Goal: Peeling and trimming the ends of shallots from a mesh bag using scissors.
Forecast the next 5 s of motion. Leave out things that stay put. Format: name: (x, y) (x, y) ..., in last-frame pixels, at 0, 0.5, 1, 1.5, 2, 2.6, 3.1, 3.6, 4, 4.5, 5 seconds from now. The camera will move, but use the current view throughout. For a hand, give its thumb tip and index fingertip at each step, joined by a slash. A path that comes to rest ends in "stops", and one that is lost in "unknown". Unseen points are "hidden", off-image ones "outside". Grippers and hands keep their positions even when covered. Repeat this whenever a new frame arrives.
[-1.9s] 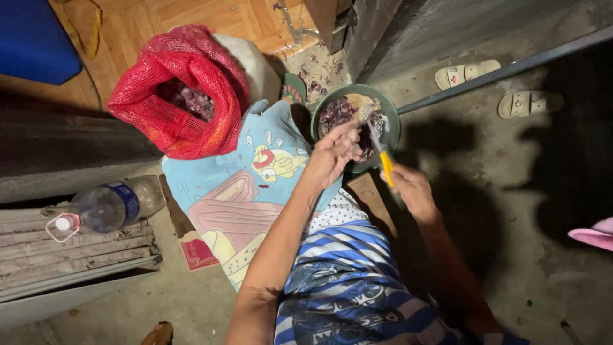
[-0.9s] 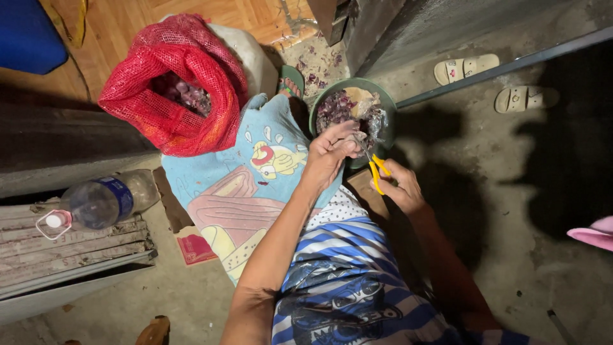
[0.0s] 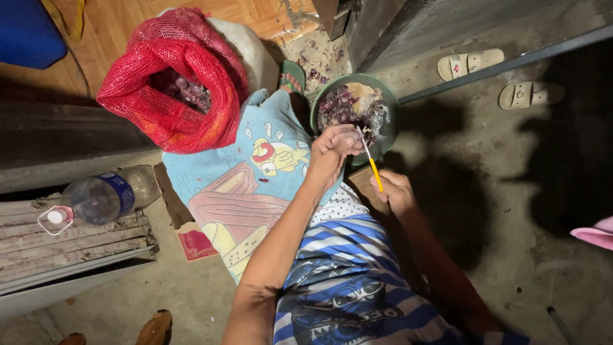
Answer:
yellow-handled scissors: (371, 160) (369, 158) (390, 150) (393, 146) (329, 138) (204, 102) (215, 100) (225, 83) (229, 92) (242, 128) (311, 147)
red mesh bag of shallots: (174, 83) (174, 83) (174, 83) (174, 83) (174, 83) (162, 99) (163, 94) (170, 83) (181, 90) stops
purple shallot: (349, 141) (348, 141) (346, 142) (326, 144) (166, 215) hidden hidden hidden hidden hidden hidden
purple shallot: hidden hidden hidden hidden hidden hidden hidden hidden hidden (198, 107) (270, 128)
left hand: (351, 139)/(353, 127) (350, 140)/(352, 128) (342, 136)/(352, 127) (332, 148)/(331, 135) (171, 214)/(163, 204) (179, 131)/(173, 133) (190, 133)/(188, 138) (188, 93)/(187, 90) (204, 90)/(193, 73) (198, 115)/(194, 99) (270, 138)/(265, 119)
right hand: (374, 179)/(377, 191) (372, 180)/(373, 181) (393, 168)/(391, 181) (397, 162)/(395, 167) (338, 160)/(339, 165) (205, 111)/(221, 109) (218, 106)/(236, 106) (233, 90)/(251, 97) (237, 102)/(254, 104) (253, 141)/(264, 138) (317, 169)/(322, 165)

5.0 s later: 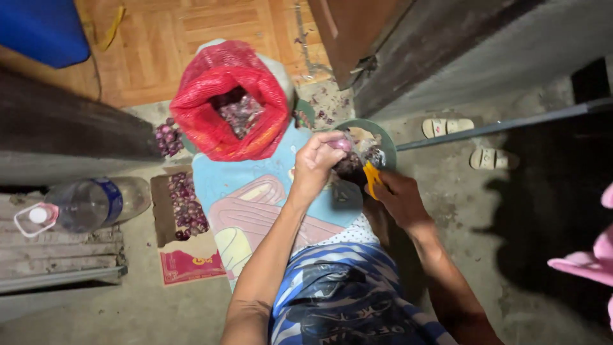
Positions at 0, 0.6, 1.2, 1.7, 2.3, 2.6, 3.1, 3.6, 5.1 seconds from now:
yellow-handled scissors: (368, 168) (379, 183) (372, 181) (368, 179) (371, 181) (376, 186) (383, 191) (405, 181) (356, 167)
purple shallot: (342, 145) (356, 146) (347, 153) (347, 155) (355, 157) (364, 159) (372, 166) (329, 166) hidden
left hand: (340, 153)/(339, 136) (347, 149)/(352, 134) (337, 155)/(338, 137) (341, 158)/(340, 145) (352, 167)/(352, 157) (362, 169)/(364, 161) (366, 176)/(371, 164) (315, 170)/(325, 157) (314, 144)/(315, 118)
right hand: (372, 188)/(374, 186) (382, 208)/(396, 204) (376, 201)/(381, 201) (372, 202)/(379, 202) (369, 206)/(377, 204) (376, 211)/(377, 217) (379, 213)/(375, 215) (408, 195)/(401, 205) (360, 194)/(371, 183)

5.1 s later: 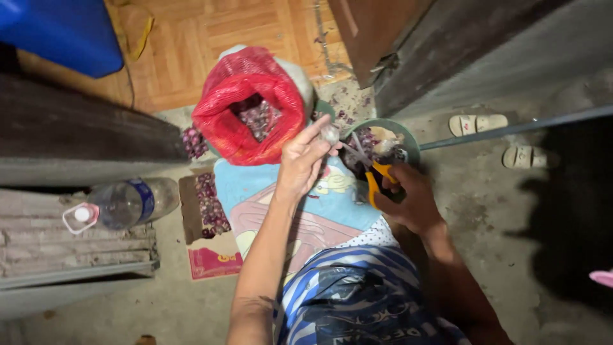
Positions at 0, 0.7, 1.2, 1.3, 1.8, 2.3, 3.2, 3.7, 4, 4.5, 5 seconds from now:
yellow-handled scissors: (371, 167) (402, 181) (418, 186) (435, 186) (437, 161) (430, 162) (418, 189) stops
purple shallot: (329, 134) (382, 158) (406, 164) (407, 164) (410, 173) (405, 163) (387, 157) (391, 159) stops
left hand: (326, 145)/(328, 119) (378, 166)/(381, 145) (397, 166)/(404, 152) (398, 166)/(405, 152) (405, 169)/(412, 164) (405, 175)/(401, 155) (392, 165)/(397, 145) (386, 158)/(400, 146) (392, 178)/(400, 146) (392, 176)/(397, 155) (391, 170)/(395, 151)
right hand: (376, 195)/(387, 183) (401, 209)/(414, 194) (416, 212)/(411, 219) (427, 207)/(422, 207) (422, 177)/(440, 160) (419, 176)/(441, 163) (420, 216)/(433, 193) (421, 217)/(435, 196) (424, 215)/(427, 210) (425, 218)/(433, 206) (420, 220)/(429, 212)

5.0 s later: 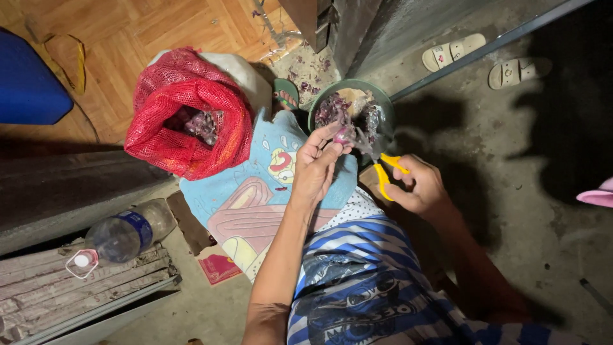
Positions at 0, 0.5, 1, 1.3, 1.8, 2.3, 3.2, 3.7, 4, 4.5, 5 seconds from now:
yellow-handled scissors: (377, 159) (379, 158) (376, 156) (382, 160) (376, 161) (376, 159) (375, 159) (375, 140) (375, 138) (330, 137) (231, 153)
red mesh bag of shallots: (189, 115) (189, 115) (189, 115) (189, 115) (189, 115) (189, 115) (189, 115) (189, 115) (189, 115) (189, 115) (186, 128)
purple shallot: (341, 137) (343, 138) (348, 137) (348, 136) (348, 138) (347, 141) (348, 141) (317, 146) (235, 206) hidden hidden
left hand: (340, 146)/(339, 124) (337, 147)/(342, 127) (346, 148)/(342, 130) (342, 142)/(343, 124) (339, 142)/(344, 127) (343, 144)/(345, 129) (336, 141)/(345, 130) (308, 149)/(317, 137) (218, 211)/(218, 200) (188, 184)/(181, 168) (207, 165)/(189, 157)
right hand: (386, 186)/(394, 175) (389, 182)/(389, 183) (386, 179)/(385, 181) (387, 189)/(391, 192) (385, 182)/(385, 182) (384, 187)/(398, 178) (380, 180)/(385, 181) (382, 157)/(384, 155) (379, 157)/(385, 153) (339, 150)/(347, 142) (246, 168)/(251, 159)

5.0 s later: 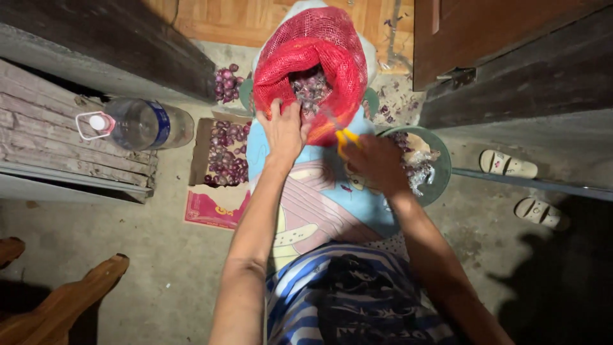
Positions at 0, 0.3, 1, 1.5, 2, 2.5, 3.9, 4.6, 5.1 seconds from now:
yellow-handled scissors: (342, 132) (348, 132) (365, 143) (396, 165) (413, 179) (440, 210) (432, 195) (416, 184) (415, 178)
purple shallot: hidden hidden (321, 106) (377, 136) (406, 159) (445, 182) hidden hidden hidden
left hand: (306, 123)/(298, 104) (302, 111)/(303, 102) (314, 111)/(316, 95) (366, 141)/(368, 128) (401, 168)/(399, 152) (440, 186)/(449, 171) (261, 154)/(248, 145) (317, 80)/(317, 72) (342, 107)/(346, 93)
right hand: (346, 155)/(354, 150) (351, 147)/(361, 152) (371, 167)/(377, 169) (394, 193)/(407, 185) (413, 206)/(424, 204) (436, 231)/(428, 235) (428, 214)/(440, 220) (418, 213)/(414, 204) (418, 201)/(430, 201)

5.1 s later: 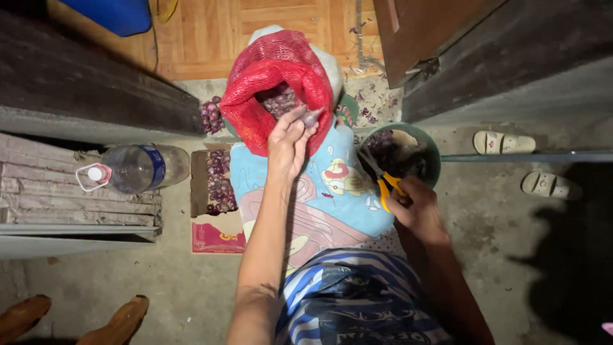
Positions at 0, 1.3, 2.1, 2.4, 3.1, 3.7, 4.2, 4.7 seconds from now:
yellow-handled scissors: (382, 176) (421, 206) (429, 211) (428, 211) (429, 201) (405, 170) (290, 75) (311, 62)
red mesh bag of shallots: (277, 92) (277, 92) (277, 92) (277, 92) (277, 92) (277, 92) (276, 113) (274, 110)
purple shallot: (309, 119) (417, 181) (412, 185) (417, 185) (356, 183) hidden hidden hidden
left hand: (300, 123)/(302, 109) (414, 192)/(411, 167) (415, 196)/(405, 164) (421, 196)/(408, 164) (369, 188)/(359, 165) (233, 152)/(198, 138) (269, 97)/(262, 89) (259, 93)/(253, 73)
right hand: (388, 198)/(400, 196) (416, 232)/(408, 230) (426, 239)/(441, 220) (430, 234)/(428, 228) (434, 224)/(431, 229) (408, 190)/(416, 182) (287, 88)/(308, 67) (304, 79)/(314, 58)

